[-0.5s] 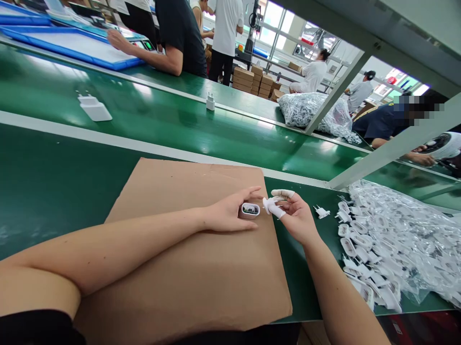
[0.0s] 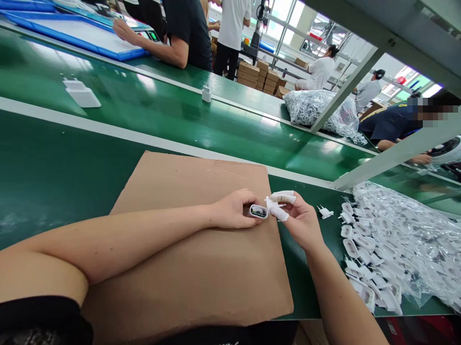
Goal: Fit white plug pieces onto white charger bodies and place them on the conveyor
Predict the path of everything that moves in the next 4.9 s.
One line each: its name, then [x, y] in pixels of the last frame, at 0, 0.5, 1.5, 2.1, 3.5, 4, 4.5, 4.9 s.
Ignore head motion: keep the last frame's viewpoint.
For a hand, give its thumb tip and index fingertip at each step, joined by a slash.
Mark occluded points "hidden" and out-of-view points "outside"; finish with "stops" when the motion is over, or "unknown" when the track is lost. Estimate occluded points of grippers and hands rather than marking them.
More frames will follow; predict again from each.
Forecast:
white charger body: [257, 212] [252, 210] [251, 211] [252, 211] hidden hidden [206, 133] [206, 133]
white two-pin plug piece: [271, 204] [257, 209] [259, 212] [261, 211] hidden hidden [206, 126] [206, 126]
white charger body: hidden [308, 172] [308, 172] [308, 172] [308, 172] [296, 183] [283, 195] [272, 204]
white two-pin plug piece: [326, 213] [326, 213] [326, 213] [326, 213] hidden [305, 204] [305, 204] [292, 198]
right hand: [271, 207]/[272, 201] [268, 211]/[258, 204] [270, 214]/[259, 210] [271, 215]/[260, 212] [303, 212]/[303, 206] [294, 203]/[294, 194] [300, 203]/[295, 196] [292, 195]/[291, 188]

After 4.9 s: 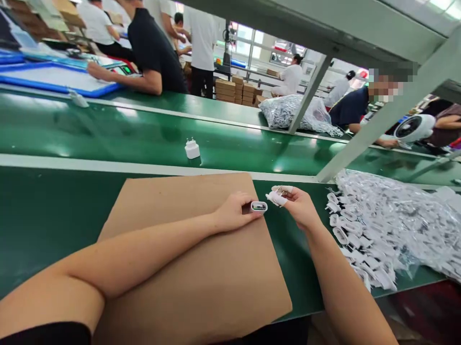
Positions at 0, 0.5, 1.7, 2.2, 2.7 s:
white charger body: [258, 207] [251, 207] hidden hidden [271, 199]
white two-pin plug piece: [272, 197] [255, 205] hidden hidden [279, 200]
right hand: [273, 195]/[273, 188] [262, 204]/[259, 197] [255, 202]/[260, 190] unknown

